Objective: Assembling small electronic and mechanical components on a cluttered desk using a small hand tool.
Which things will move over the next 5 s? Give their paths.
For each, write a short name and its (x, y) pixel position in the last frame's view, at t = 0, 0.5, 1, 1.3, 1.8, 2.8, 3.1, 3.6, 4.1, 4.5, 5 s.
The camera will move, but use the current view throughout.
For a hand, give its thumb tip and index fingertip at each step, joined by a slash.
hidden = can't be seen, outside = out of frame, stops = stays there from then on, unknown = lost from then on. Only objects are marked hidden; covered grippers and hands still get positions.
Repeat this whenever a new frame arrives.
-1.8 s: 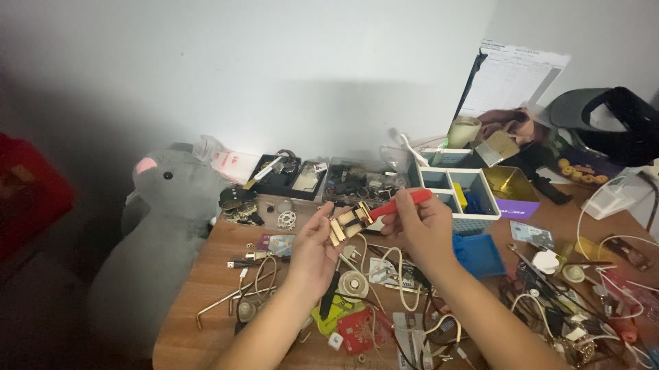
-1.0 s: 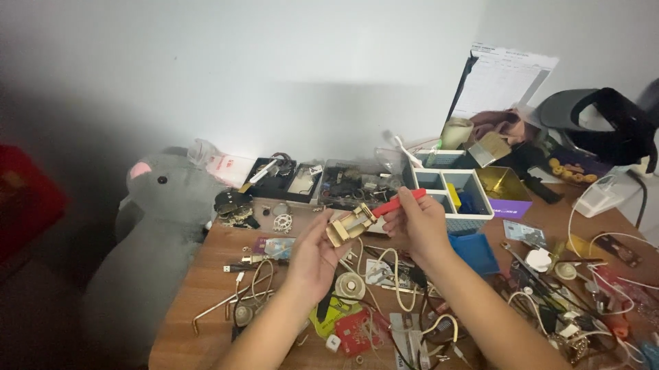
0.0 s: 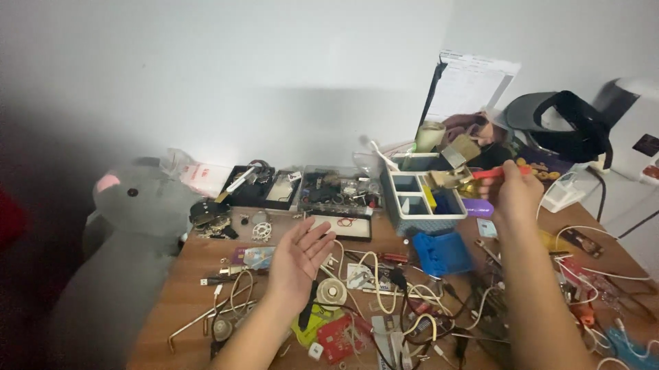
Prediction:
red-handled small knife: (484, 175) (469, 183) (458, 184) (444, 186) (432, 189) (428, 191) (431, 185) (432, 189) (470, 167) (394, 203) (396, 204)
gold metal belt buckle: (451, 181) (435, 195) (427, 199) (421, 203) (418, 205) (415, 204) (413, 204) (417, 206) (413, 197) (357, 244) (359, 241)
left hand: (299, 226)/(313, 220) (300, 226)/(316, 220) (299, 225)/(317, 218) (299, 225)/(318, 219) (301, 225)/(320, 220) (306, 227)/(323, 223) (305, 228)/(324, 224) (306, 230)/(327, 227) (343, 239)/(352, 234) (338, 237)/(354, 240) (337, 240)/(353, 241)
right hand: (504, 163)/(493, 171) (484, 172)/(471, 181) (473, 168)/(455, 190) (457, 167)/(454, 189) (440, 171)/(446, 190) (432, 176)/(442, 193) (417, 192)/(431, 209) (417, 191)/(429, 210) (430, 169)/(431, 181) (358, 212)/(365, 221) (377, 202)/(381, 216)

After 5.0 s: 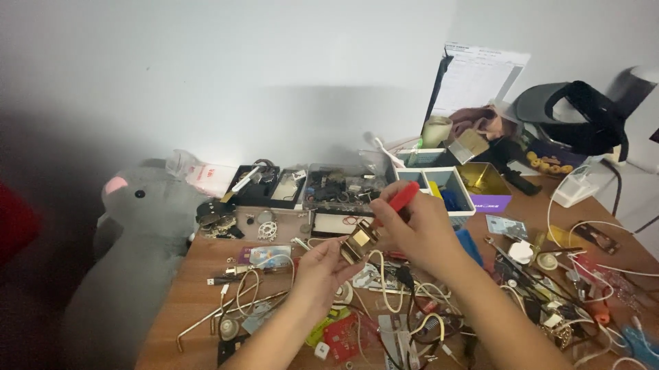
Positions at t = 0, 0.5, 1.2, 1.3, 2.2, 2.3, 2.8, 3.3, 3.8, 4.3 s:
red-handled small knife: (393, 205) (391, 204) (388, 206) (389, 206) (391, 204) (392, 203) (393, 202) (387, 208) (478, 167) (447, 179)
gold metal belt buckle: (358, 242) (357, 239) (352, 238) (354, 238) (354, 239) (355, 239) (355, 238) (357, 238) (442, 182) (426, 196)
right hand: (374, 203)/(379, 217) (372, 203)/(378, 215) (365, 207)/(370, 221) (367, 204)/(375, 224) (370, 202)/(379, 220) (370, 201)/(378, 222) (370, 202)/(375, 218) (369, 242)/(360, 216) (446, 190)/(462, 179) (428, 204)/(436, 188)

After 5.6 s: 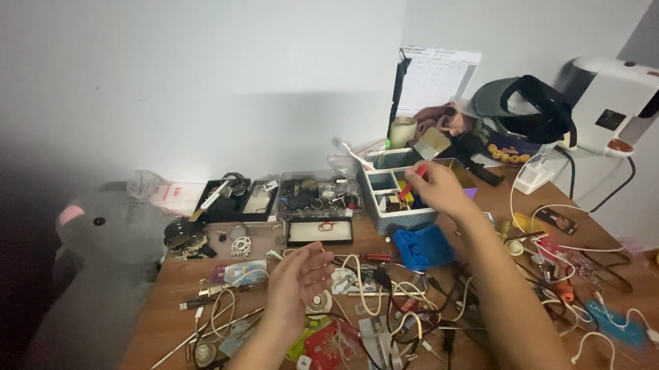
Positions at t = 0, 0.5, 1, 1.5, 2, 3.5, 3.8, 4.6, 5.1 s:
red-handled small knife: (410, 183) (407, 183) (405, 181) (406, 176) (404, 173) (421, 183) (428, 174) (356, 206) (380, 211)
gold metal belt buckle: (394, 202) (393, 202) (393, 202) (393, 202) (393, 203) (393, 199) (393, 188) (318, 231) (321, 243)
right hand: (406, 171)/(408, 182) (404, 167)/(407, 179) (397, 170)/(406, 181) (399, 169)/(409, 180) (395, 171)/(408, 179) (440, 172)/(433, 175) (444, 170)/(438, 171) (371, 187)/(369, 197) (395, 189)/(391, 199)

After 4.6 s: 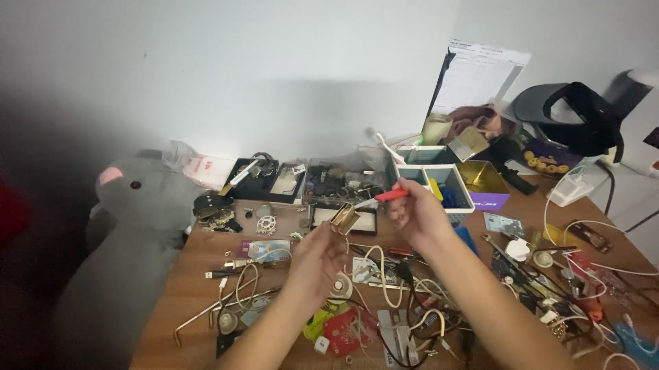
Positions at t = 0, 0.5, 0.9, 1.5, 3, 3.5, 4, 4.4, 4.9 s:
red-handled small knife: (383, 197) (406, 205) (420, 223) (418, 224) (414, 230) (418, 231) (415, 232) (407, 235) (420, 242)
gold metal belt buckle: (344, 218) (346, 229) (348, 231) (347, 235) (349, 241) (351, 244) (355, 244) (359, 247) (373, 254)
left hand: (326, 225)/(333, 227) (329, 231)/(334, 231) (336, 242)/(327, 229) (332, 240)/(325, 229) (327, 236)/(332, 241) (330, 234)/(341, 234) (334, 237)/(348, 235) (337, 242)/(354, 237) (351, 250)/(366, 245)
right hand: (400, 181)/(397, 190) (423, 185)/(418, 195) (452, 211)/(437, 219) (447, 211)/(433, 220) (439, 216)/(429, 226) (444, 217)/(430, 227) (439, 216)/(429, 226) (430, 220)/(422, 232) (447, 222)/(437, 234)

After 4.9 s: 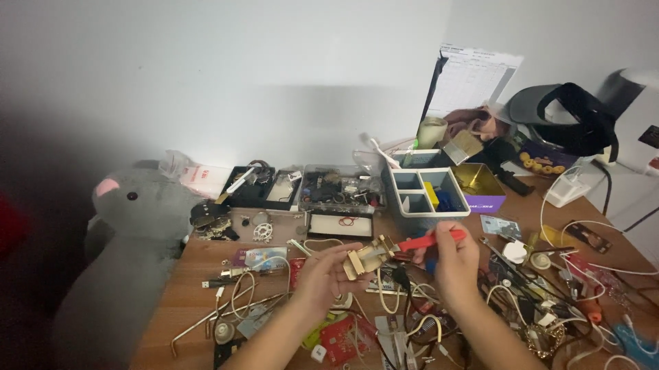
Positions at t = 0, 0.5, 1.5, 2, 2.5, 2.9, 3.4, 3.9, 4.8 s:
red-handled small knife: (414, 245) (431, 251) (415, 248) (426, 251) (433, 257) (433, 257) (432, 255) (426, 241) (458, 176)
gold metal belt buckle: (369, 257) (377, 264) (379, 266) (384, 266) (386, 267) (388, 268) (387, 266) (377, 256) (435, 198)
left hand: (347, 254)/(361, 249) (352, 258)/(368, 248) (354, 261)/(364, 251) (358, 261)/(370, 246) (358, 262)/(366, 239) (358, 262)/(368, 242) (359, 259)/(367, 238) (349, 249)/(359, 238) (334, 239)/(345, 232)
right hand: (440, 224)/(431, 236) (462, 229)/(450, 244) (428, 221)/(419, 240) (453, 223)/(433, 245) (461, 233)/(439, 252) (462, 232)/(443, 250) (461, 231)/(443, 249) (405, 249)/(398, 231) (436, 199)/(444, 190)

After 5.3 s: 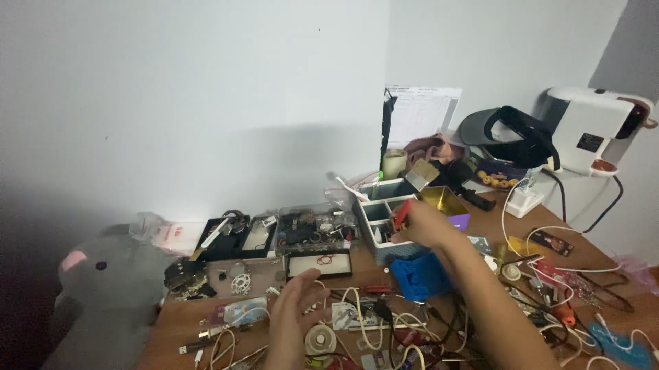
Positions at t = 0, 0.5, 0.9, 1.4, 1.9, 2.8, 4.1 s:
blue plastic case: (420, 277) (420, 277) (420, 277) (420, 277) (420, 277) (414, 279) (378, 339)
left hand: (294, 275)/(317, 270) (297, 277)/(320, 271) (298, 278)/(323, 275) (309, 281)/(327, 275) (262, 289)/(273, 276) (378, 354)/(381, 347) outside/(379, 349)
right hand: (393, 243)/(396, 224) (395, 244)/(392, 226) (421, 219)/(424, 194) (611, 243)/outside (471, 249)/(474, 238) (428, 265)/(440, 259) (398, 310)/(391, 298)

